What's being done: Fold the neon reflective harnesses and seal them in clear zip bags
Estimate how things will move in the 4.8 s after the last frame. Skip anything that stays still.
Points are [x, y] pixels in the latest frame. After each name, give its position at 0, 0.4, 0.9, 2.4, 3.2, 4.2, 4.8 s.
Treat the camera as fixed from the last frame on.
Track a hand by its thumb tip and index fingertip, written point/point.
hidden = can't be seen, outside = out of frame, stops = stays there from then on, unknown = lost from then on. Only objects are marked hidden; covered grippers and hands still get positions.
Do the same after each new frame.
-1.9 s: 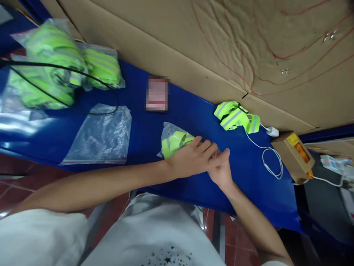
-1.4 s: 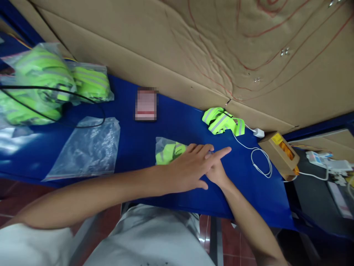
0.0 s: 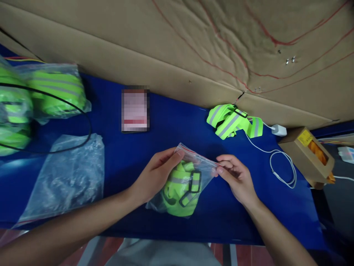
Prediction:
clear zip bag with folded neon harness: [183, 185] [183, 186] [186, 190] [192, 199] [191, 206] [193, 194] [181, 141]
neon reflective harness with black buckle: [233, 121] [233, 121] [233, 121] [233, 121] [233, 121] [233, 121] [222, 125]
left hand: [188, 151]/[195, 156] [186, 148]/[190, 152] [190, 156]/[194, 158] [197, 167]/[204, 167] [197, 169]/[199, 173] [202, 187]/[200, 150] [217, 157]/[225, 136]
right hand: [217, 168]/[217, 164] [217, 172]/[218, 175] [215, 173]/[215, 176] [212, 178]/[212, 179] [206, 184]/[206, 183] [227, 159]/[219, 156] [230, 122]/[216, 112]

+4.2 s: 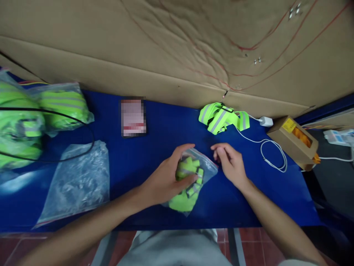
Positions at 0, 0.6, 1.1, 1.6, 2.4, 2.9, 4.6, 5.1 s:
clear zip bag with folded neon harness: [189, 180] [175, 133] [180, 118] [183, 122] stops
neon reflective harness with black buckle: [223, 118] [213, 122] [239, 145] [245, 153] [217, 152] [218, 155] hidden hidden
left hand: [198, 175]/[193, 144] [208, 148]/[213, 129] [207, 137]/[207, 121] [223, 175]/[222, 152] [209, 165]/[210, 160] [207, 195]/[217, 182] unknown
right hand: [218, 150]/[212, 149] [220, 118]/[207, 111] [250, 129]/[242, 133] [270, 131]/[238, 137] [218, 192]/[218, 173] [221, 197]/[214, 183] unknown

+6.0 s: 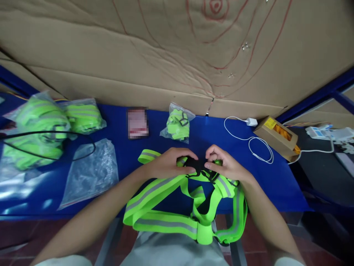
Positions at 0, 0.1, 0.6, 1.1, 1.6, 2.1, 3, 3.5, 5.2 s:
neon reflective harness with black buckle: [194, 199] [193, 200] [192, 201] [192, 202] [191, 204] [189, 190] [188, 192] [175, 204] [182, 149]
left hand: [196, 171]/[198, 161] [195, 175]/[199, 166] [194, 179]/[199, 170] [195, 182]/[200, 173] [200, 180]/[202, 171] [191, 160]/[193, 150] [196, 165]/[199, 155] [201, 139]/[218, 119] [130, 116]/[130, 96]
right hand: [205, 167]/[208, 161] [204, 170]/[205, 162] [203, 173]/[201, 165] [201, 169]/[197, 164] [210, 154]/[197, 153] [201, 164]/[195, 145] [203, 156]/[204, 165] [227, 145]/[211, 136] [240, 160]/[240, 151]

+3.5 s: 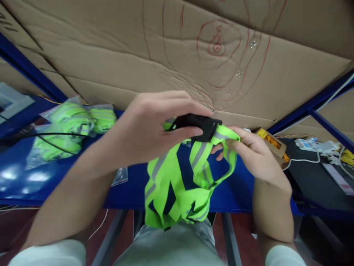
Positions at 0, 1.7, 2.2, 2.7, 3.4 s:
neon reflective harness with black buckle: [185, 177] [186, 148] [187, 149] [189, 153] [195, 167]
left hand: [206, 131]/[216, 120] [151, 119]/[150, 105] [157, 127]/[155, 115] [165, 131]/[163, 121] [185, 144]/[192, 152]
right hand: [222, 142]/[211, 135] [234, 162]/[235, 155] [223, 161]/[225, 152] [237, 157]/[237, 153] [196, 148]/[194, 141]

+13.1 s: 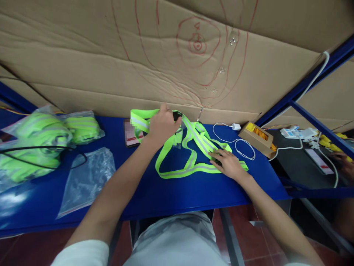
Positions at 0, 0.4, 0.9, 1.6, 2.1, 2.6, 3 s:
neon reflective harness with black buckle: [191, 148] [191, 152] [197, 148] [205, 154] [196, 157] [195, 157] [193, 158]
left hand: [182, 119]/[174, 118] [186, 125]/[178, 123] [207, 156]/[204, 154] [205, 130]/[204, 130] [207, 144]/[206, 134] [203, 144]/[202, 133] [203, 145]/[204, 133]
right hand: [211, 162]/[208, 155] [212, 146]/[213, 140] [225, 135]/[223, 132] [242, 129]/[239, 121] [219, 137]/[208, 118] [221, 136]/[215, 107] [214, 137]/[206, 112]

